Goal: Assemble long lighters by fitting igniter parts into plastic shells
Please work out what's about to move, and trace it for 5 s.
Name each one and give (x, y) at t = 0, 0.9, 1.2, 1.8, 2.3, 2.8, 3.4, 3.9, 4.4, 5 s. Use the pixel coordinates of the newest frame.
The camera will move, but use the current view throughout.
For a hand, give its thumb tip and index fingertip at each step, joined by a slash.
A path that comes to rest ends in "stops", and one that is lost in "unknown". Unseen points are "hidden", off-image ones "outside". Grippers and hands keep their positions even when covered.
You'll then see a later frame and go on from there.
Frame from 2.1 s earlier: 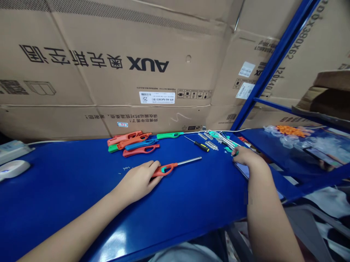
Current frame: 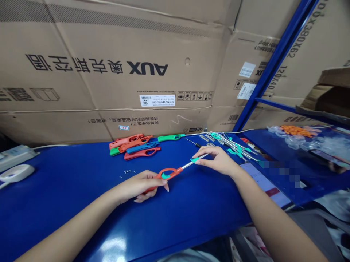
orange long lighter: (170, 174) (169, 178) (167, 183) (172, 178) (180, 167) (180, 168) (179, 172) (183, 177) (176, 180) (187, 175)
small green nozzle collar: (195, 160) (181, 175) (179, 179) (182, 171) (194, 162) (194, 164) (192, 168) (196, 172) (197, 170) (198, 168)
black and yellow screwdriver: (198, 146) (198, 146) (198, 146) (198, 146) (198, 146) (198, 146) (200, 149) (191, 138) (141, 164) (191, 142)
left hand: (169, 181)/(168, 190) (173, 184)/(166, 195) (169, 187)/(165, 204) (169, 186)/(163, 193) (164, 176)/(163, 168) (164, 176)/(165, 168) (162, 181)/(165, 172) (165, 187)/(170, 176) (166, 189)/(173, 179) (174, 190)/(177, 176)
right hand: (194, 163)/(192, 158) (182, 177)/(180, 177) (180, 183)/(177, 183) (181, 174)/(179, 173) (191, 164)/(190, 164) (191, 167)/(190, 167) (199, 151)/(198, 147) (198, 138)/(196, 139) (153, 157)/(154, 160) (195, 133)/(198, 137)

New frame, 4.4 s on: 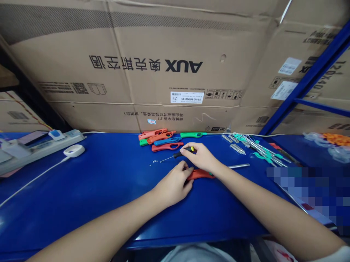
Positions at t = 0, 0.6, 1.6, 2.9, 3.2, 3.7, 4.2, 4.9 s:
orange long lighter: (201, 174) (213, 171) (206, 174) stops
black and yellow screwdriver: (183, 152) (220, 139) (211, 150) (213, 150) (214, 148) (217, 149) (216, 150) (215, 152)
left hand: (191, 181)/(197, 173) (199, 183)/(202, 171) (194, 165)/(191, 165) (191, 171)/(191, 173) (195, 170)/(193, 172) (198, 185)/(202, 172) stops
right hand: (181, 150)/(181, 153) (222, 131)/(225, 135) (210, 142)/(212, 145) (208, 155)/(209, 142) (208, 154)/(211, 137) (208, 155)/(210, 137) (206, 157)/(208, 139) (205, 159)/(207, 141)

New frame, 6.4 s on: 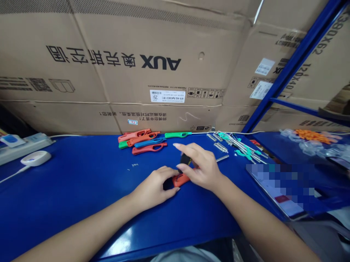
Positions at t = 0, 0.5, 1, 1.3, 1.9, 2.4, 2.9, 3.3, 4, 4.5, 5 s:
black and yellow screwdriver: (185, 159) (184, 157) (185, 158) (187, 156) (183, 157) (183, 159) (179, 164) (182, 158) (180, 160) (184, 161) (184, 158)
right hand: (179, 164)/(174, 145) (184, 158)/(172, 145) (181, 157)/(175, 145) (181, 156)/(177, 144) (182, 159)/(175, 142) (181, 163)/(173, 148) (181, 165)/(168, 151) (183, 159)/(172, 146) (180, 163)/(169, 148) (185, 160)/(174, 155) (178, 164)/(175, 155)

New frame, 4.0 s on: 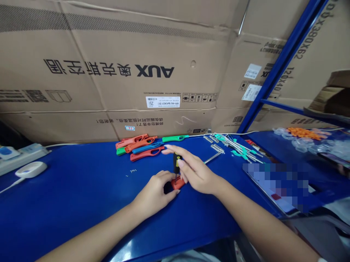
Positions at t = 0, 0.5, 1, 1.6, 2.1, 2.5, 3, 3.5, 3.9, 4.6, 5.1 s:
orange long lighter: (180, 182) (183, 178) (182, 180) (181, 181) (183, 180) (183, 179) (186, 175) (186, 168) (179, 136) stops
small green nozzle collar: hidden hidden hidden hidden hidden hidden hidden (198, 165) (189, 133) stops
black and yellow screwdriver: (177, 163) (182, 163) (183, 163) (181, 162) (182, 162) (182, 163) (200, 151) (234, 139) (230, 145) hidden hidden
left hand: (177, 190)/(179, 186) (177, 190)/(180, 184) (178, 190)/(180, 183) (178, 189)/(179, 185) (177, 189)/(179, 186) (178, 189)/(179, 185) (171, 190)/(177, 178) (169, 173)/(172, 172) (167, 141)/(169, 138) (169, 136)/(169, 138) (164, 139)/(162, 135)
right hand: (177, 166)/(166, 153) (181, 163)/(171, 158) (175, 167)/(172, 159) (180, 162)/(167, 153) (176, 165)/(169, 159) (176, 161)/(168, 156) (187, 153)/(185, 141) (231, 148)/(229, 142) (231, 156)/(226, 148) (210, 151)/(208, 149) (208, 152)/(207, 150)

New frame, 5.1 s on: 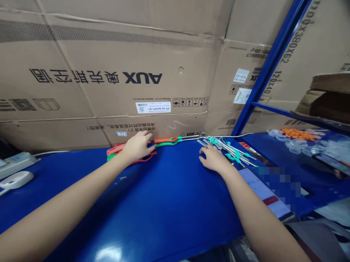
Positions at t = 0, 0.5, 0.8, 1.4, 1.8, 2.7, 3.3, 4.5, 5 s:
red lighter shell half: (144, 158) (143, 160) (148, 160) (171, 175) (171, 176) (171, 174) (172, 192) (175, 183) (175, 182)
red lighter shell half: hidden hidden hidden (170, 178) (170, 179) (170, 168) (166, 173) (170, 171) (170, 170)
left hand: (155, 145)/(153, 140) (138, 164)/(141, 160) (143, 165)/(149, 161) (168, 179)/(170, 168) (169, 180)/(173, 173) (168, 179)/(167, 161) (165, 176)/(168, 162) (171, 187)/(176, 177) (171, 185)/(176, 177)
right hand: (200, 157)/(200, 154) (184, 164)/(183, 166) (182, 163)/(179, 163) (176, 184)/(176, 173) (177, 185)/(176, 173) (180, 161)/(176, 164) (175, 185)/(178, 182) (225, 150)/(226, 148) (216, 138)/(214, 137)

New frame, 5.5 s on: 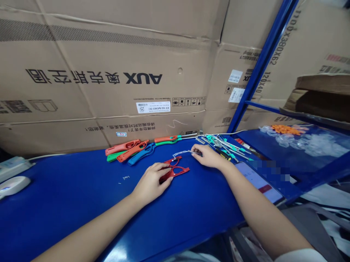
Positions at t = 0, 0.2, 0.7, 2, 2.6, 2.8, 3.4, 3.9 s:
igniter with white wires: (191, 151) (185, 157) (184, 160) (183, 167) (182, 169) (182, 168) (184, 165) (182, 163)
left hand: (171, 176)/(175, 170) (172, 173)/(174, 169) (165, 165)/(168, 165) (173, 172)/(171, 176) (175, 179)/(173, 182) (176, 178)/(174, 179) (168, 169)/(172, 173) (169, 169)/(169, 176)
right hand: (192, 154)/(192, 155) (190, 160)/(188, 159) (189, 164)/(189, 163) (183, 169)/(190, 170) (184, 168)/(185, 168) (185, 168)/(186, 169) (185, 166)/(191, 167) (186, 165)/(189, 166)

